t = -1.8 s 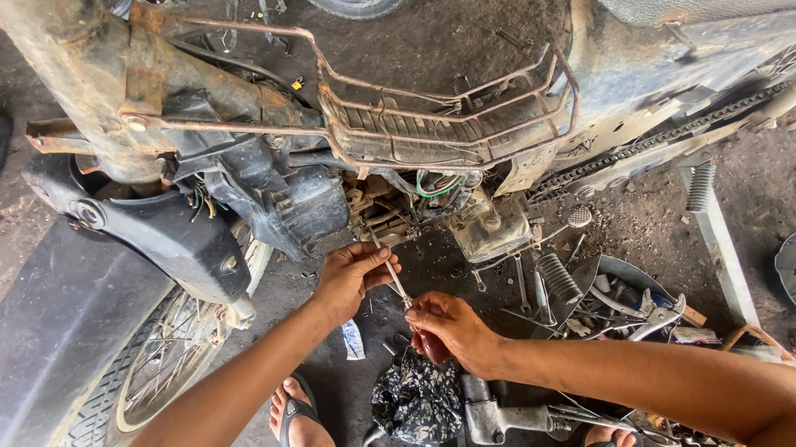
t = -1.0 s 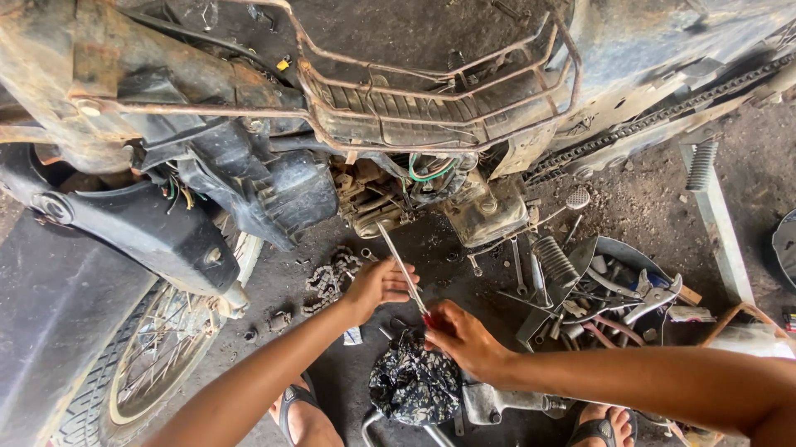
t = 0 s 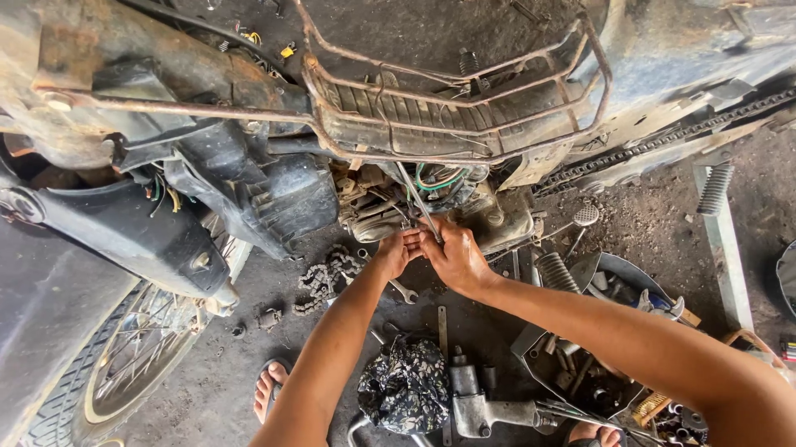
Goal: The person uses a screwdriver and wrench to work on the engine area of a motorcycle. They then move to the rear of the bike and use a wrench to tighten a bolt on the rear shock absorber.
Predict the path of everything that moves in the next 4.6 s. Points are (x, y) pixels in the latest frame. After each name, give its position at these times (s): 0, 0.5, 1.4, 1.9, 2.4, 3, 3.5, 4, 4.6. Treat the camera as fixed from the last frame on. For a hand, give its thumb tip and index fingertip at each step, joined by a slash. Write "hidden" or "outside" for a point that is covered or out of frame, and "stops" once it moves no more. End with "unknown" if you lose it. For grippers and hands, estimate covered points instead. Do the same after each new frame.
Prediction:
red-handled screwdriver: (430, 223) (430, 221) (429, 223) (435, 233) (418, 299) (396, 293) (395, 294) (400, 294) (399, 305)
left hand: (407, 225)/(424, 231) (407, 221)/(420, 226) (431, 252)/(430, 239) (425, 241)/(427, 249) (394, 263)/(405, 258) (368, 244)/(372, 227) (368, 242)/(370, 232) (374, 244)/(388, 234) (382, 247)/(385, 245)
right hand: (424, 234)/(418, 213) (420, 236)/(405, 221) (420, 238)/(403, 223) (427, 250)/(414, 227) (426, 314)/(413, 316) (395, 303)/(385, 310) (390, 307)/(382, 307) (398, 294)/(381, 298) (394, 286)/(391, 300)

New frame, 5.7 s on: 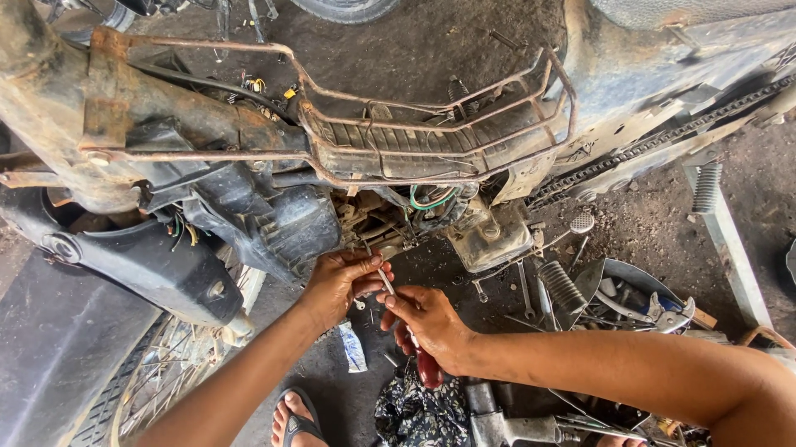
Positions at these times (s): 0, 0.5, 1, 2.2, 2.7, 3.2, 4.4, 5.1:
red-handled screwdriver: (402, 313) (408, 316) (404, 299) (395, 299) (464, 339) (500, 357) stops
dark floral rag: (420, 412) (420, 412) (420, 412) (420, 412) (420, 412) (407, 405) (419, 351) (442, 357)
left hand: (376, 260)/(381, 258) (369, 256)/(376, 256) (316, 214)/(324, 202) (325, 215)/(328, 212) (302, 259)/(316, 251) (336, 282)/(366, 303) (435, 335)/(428, 311) (445, 426)/(451, 384)
right hand: (388, 299)/(381, 308) (399, 325)/(389, 302) (393, 336)/(397, 298) (389, 324)/(381, 314) (472, 364)/(475, 356) (424, 428)/(406, 406) (427, 329)/(426, 325) (444, 325)/(447, 326)

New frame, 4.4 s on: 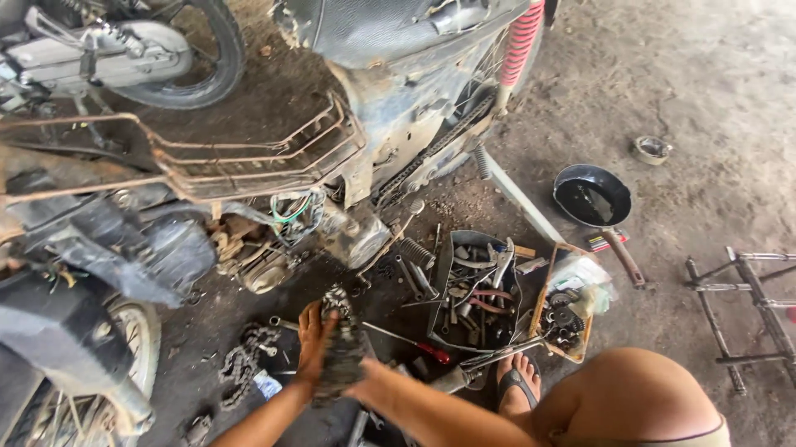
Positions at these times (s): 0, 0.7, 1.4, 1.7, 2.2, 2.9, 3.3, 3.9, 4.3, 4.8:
dark floral rag: (337, 348) (363, 356) (386, 430) stops
left hand: (342, 322)/(332, 308) (377, 400)/(371, 363) (256, 285)/(259, 272) (246, 286)/(239, 267) (266, 263)/(247, 240) (268, 267)/(265, 262) (263, 253)/(256, 244) (264, 250)/(256, 242) (272, 254)/(265, 251) (276, 252)/(266, 248)
right hand: (333, 318)/(334, 320) (355, 325)/(359, 326) (296, 267)/(296, 259) (293, 242)/(275, 232) (290, 236)/(269, 232) (288, 245)/(287, 236) (279, 242)/(271, 230) (278, 239)/(271, 231) (277, 241)/(271, 232) (282, 240)/(277, 232)

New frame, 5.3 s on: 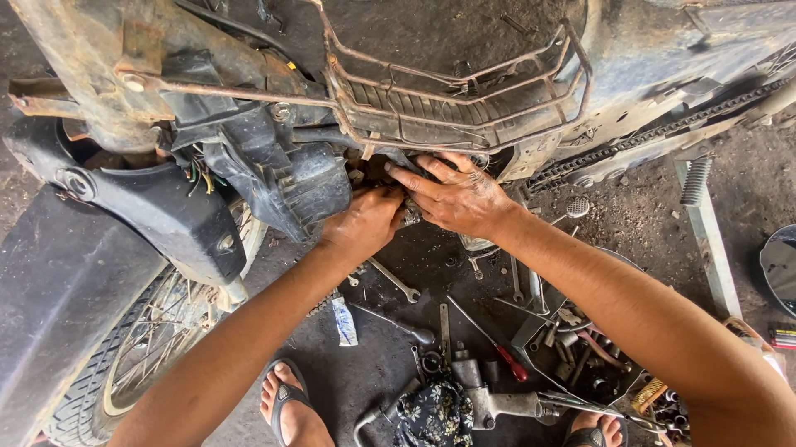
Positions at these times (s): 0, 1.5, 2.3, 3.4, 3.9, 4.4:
dark floral rag: (434, 415) (434, 415) (434, 415) (434, 415) outside (399, 415)
left hand: (402, 213)/(394, 203) (404, 206)/(393, 196) (396, 206)/(390, 203) (365, 365)/(410, 350) (343, 388)/(349, 362) (407, 424)/(406, 390)
right hand: (422, 205)/(422, 197) (419, 202)/(419, 194) (417, 201)/(414, 190) (468, 332)/(445, 312) (405, 438)/(411, 426) (405, 291)/(414, 291)

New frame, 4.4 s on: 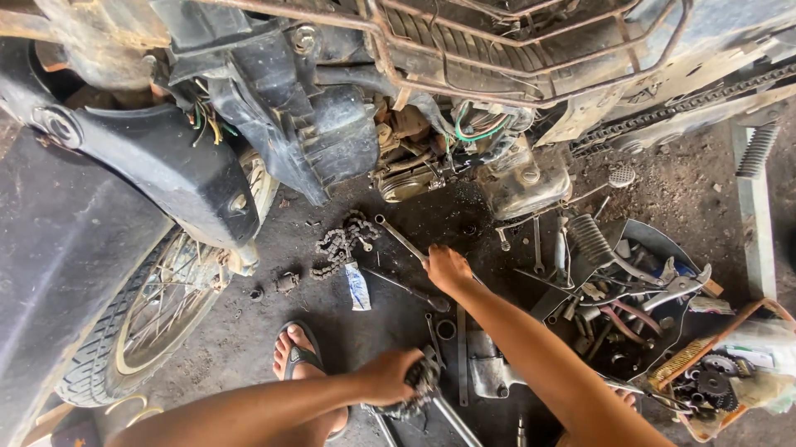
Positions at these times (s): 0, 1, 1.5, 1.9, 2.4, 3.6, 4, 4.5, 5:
dark floral rag: (413, 385) (397, 287) (382, 289) (397, 335) (408, 349) stops
steel combination wrench: (405, 242) (406, 282) (407, 313) (414, 295) (424, 272) (374, 205) (336, 188) (371, 201) (353, 190)
left hand: (421, 395)/(420, 361) (391, 261)/(381, 268) (353, 241)/(354, 266) (384, 273)/(371, 305) (358, 255)/(360, 239) (336, 173)/(322, 176) (329, 174)/(320, 176) (335, 172)/(327, 171) (333, 175)/(325, 171)
right hand: (421, 260)/(429, 260) (398, 303)/(394, 288) (405, 326)/(406, 330) (404, 315)/(404, 326) (416, 290)/(405, 299) (360, 189)/(344, 199) (332, 174)/(320, 184) (357, 184)/(339, 204) (337, 178)/(321, 185)

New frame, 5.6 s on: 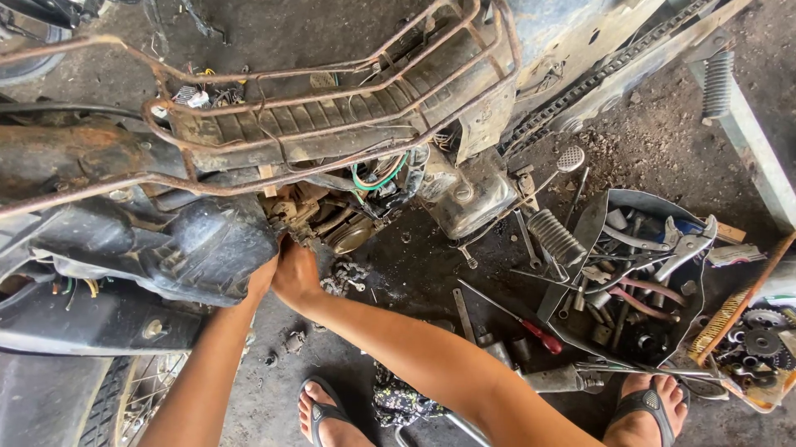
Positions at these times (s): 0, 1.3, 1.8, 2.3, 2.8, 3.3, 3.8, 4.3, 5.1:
steel combination wrench: hidden (304, 294) (296, 290) (293, 280) (307, 292) (321, 287) (316, 265) (299, 278) hidden
left hand: (270, 269)/(264, 265) (289, 248)/(283, 244) (285, 241)/(295, 247) (288, 237)/(299, 240) (268, 258)/(289, 249) (280, 289)/(311, 278) (286, 248)/(286, 245) (291, 259)/(290, 247) (278, 246)/(274, 246)
right hand: (272, 258)/(273, 249) (286, 262)/(299, 284) (297, 252)/(289, 278) (299, 250)/(291, 273) (297, 251)/(296, 275) (302, 254)/(306, 275) (307, 271)/(311, 297) (296, 264)/(294, 282) (275, 258)/(276, 261)

